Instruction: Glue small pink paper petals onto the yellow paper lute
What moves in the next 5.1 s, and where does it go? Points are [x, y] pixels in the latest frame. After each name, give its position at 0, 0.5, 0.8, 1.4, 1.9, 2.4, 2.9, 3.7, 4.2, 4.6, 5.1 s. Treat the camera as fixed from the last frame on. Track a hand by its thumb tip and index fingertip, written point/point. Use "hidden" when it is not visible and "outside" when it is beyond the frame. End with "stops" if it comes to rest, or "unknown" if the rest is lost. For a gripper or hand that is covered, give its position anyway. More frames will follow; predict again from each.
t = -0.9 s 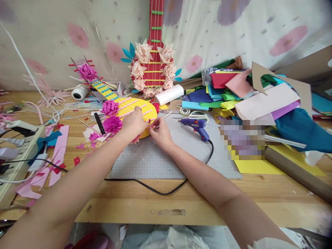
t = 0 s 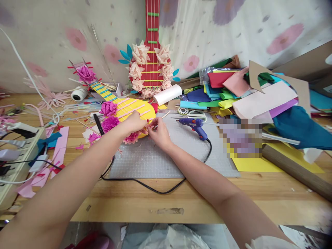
left hand: [147, 125]/[139, 114] [149, 126]/[140, 114] [149, 127]/[141, 114] [146, 125]/[138, 113] [150, 127]/[141, 116] [150, 128]/[139, 114] [146, 121]/[140, 104] [171, 147]/[172, 146] [172, 147]/[173, 146] [171, 147]/[173, 148] [164, 135]/[158, 134]
right hand: [148, 126]/[151, 124] [147, 126]/[152, 124] [148, 125]/[152, 123] [147, 130]/[148, 119] [148, 128]/[150, 119] [154, 130]/[155, 120] [178, 136]/[178, 134] [204, 142]/[209, 143] [191, 130]/[197, 124] [189, 129]/[193, 126] [190, 130]/[190, 132]

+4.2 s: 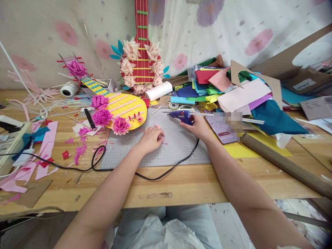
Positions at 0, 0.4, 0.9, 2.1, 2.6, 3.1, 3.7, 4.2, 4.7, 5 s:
blue hot glue gun: [182, 116] [181, 116] [186, 117] [174, 127] [174, 126] [173, 127] [180, 116] stops
left hand: [162, 139]/[164, 138] [162, 139]/[164, 140] [154, 127]/[149, 126] [154, 127]/[151, 126] [155, 127]/[152, 126] [155, 127]/[152, 126] [160, 130]/[149, 126] [161, 132]/[150, 126] [159, 133]/[153, 124] [154, 130]/[151, 119]
right hand: [180, 123]/[186, 118] [179, 122]/[183, 120] [179, 121]/[180, 124] [169, 132]/[173, 135] [169, 131]/[174, 134] [169, 133]/[171, 134] [175, 120]/[178, 122] [180, 132]/[185, 132] [160, 133]/[158, 130] [160, 129]/[163, 127]

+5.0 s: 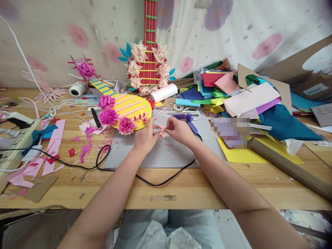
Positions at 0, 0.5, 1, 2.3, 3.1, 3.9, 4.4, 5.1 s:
small pink paper petal: [163, 129] [156, 125] [151, 123] [148, 124] [149, 123] [146, 121] stops
left hand: [158, 132]/[156, 120] [148, 123]/[148, 102] [146, 118]/[144, 98] [146, 118]/[142, 100] [147, 123]/[149, 102] [145, 122]/[148, 103] [159, 135]/[164, 128] [159, 133]/[160, 126]
right hand: [165, 130]/[168, 128] [154, 122]/[162, 119] [150, 123]/[156, 120] [147, 123]/[154, 120] [151, 121]/[154, 119] [154, 118]/[158, 116] [169, 132]/[168, 133] [166, 133]/[166, 129]

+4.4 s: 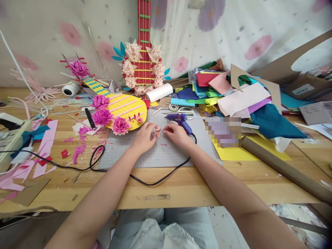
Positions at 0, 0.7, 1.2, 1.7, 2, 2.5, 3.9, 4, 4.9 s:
blue hot glue gun: [179, 118] [179, 118] [179, 118] [179, 118] [179, 118] [179, 118] [175, 125] [174, 126] [172, 128]
left hand: [154, 135]/[159, 127] [154, 133]/[155, 125] [157, 133]/[153, 125] [155, 132]/[150, 126] [156, 132]/[150, 126] [158, 131]/[153, 129] [153, 128]/[148, 127] [153, 128]/[148, 128] [154, 130]/[149, 129]
right hand: [164, 131]/[163, 132] [162, 132]/[161, 129] [161, 132]/[161, 126] [159, 133]/[159, 127] [160, 134]/[159, 126] [161, 131]/[156, 132] [171, 130]/[171, 129] [170, 131]/[169, 129] [168, 134]/[166, 129]

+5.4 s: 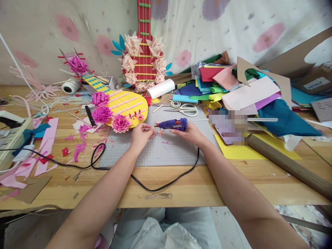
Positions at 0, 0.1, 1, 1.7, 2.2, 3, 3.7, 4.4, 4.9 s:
blue hot glue gun: [174, 124] [174, 124] [181, 115] [177, 122] [178, 114] stops
small pink paper petal: [154, 128] [154, 128] [153, 127] [152, 123] [151, 123] [151, 121] [154, 117] [147, 118] [144, 117]
left hand: [156, 128]/[151, 127] [156, 128]/[150, 127] [157, 127]/[150, 127] [152, 124]/[149, 124] [151, 123]/[149, 123] [149, 124]/[147, 121] [144, 120]/[139, 100] [140, 115]/[137, 97] [140, 115]/[138, 98]
right hand: [169, 131]/[168, 127] [170, 131]/[168, 126] [175, 119]/[180, 122] [177, 129]/[181, 122] [178, 121]/[179, 119] [151, 123]/[152, 123] [154, 120]/[154, 115] [148, 118]/[148, 113] [144, 118]/[145, 113]

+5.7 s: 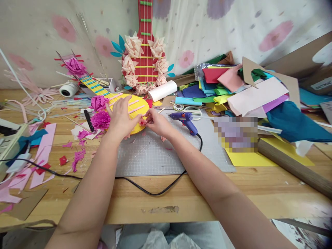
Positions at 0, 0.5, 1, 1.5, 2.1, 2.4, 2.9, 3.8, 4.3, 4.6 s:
small pink paper petal: [163, 138] [163, 138] [163, 138] [163, 138] [163, 138] [164, 135] [164, 133] [163, 131] stops
left hand: [140, 115]/[133, 98] [126, 107]/[121, 92] [124, 106]/[121, 94] [154, 126]/[160, 117] [156, 138]/[163, 129] [164, 137]/[164, 129] [164, 134]/[161, 129] [161, 131]/[159, 128] [163, 132]/[162, 129] [164, 134]/[160, 129]
right hand: [148, 125]/[146, 117] [148, 125]/[145, 117] [150, 123]/[148, 114] [168, 132]/[167, 134] [165, 134]/[169, 133] [164, 135]/[168, 132] [165, 133]/[167, 130] [167, 135]/[167, 130] [164, 135]/[167, 132] [169, 136]/[172, 132]

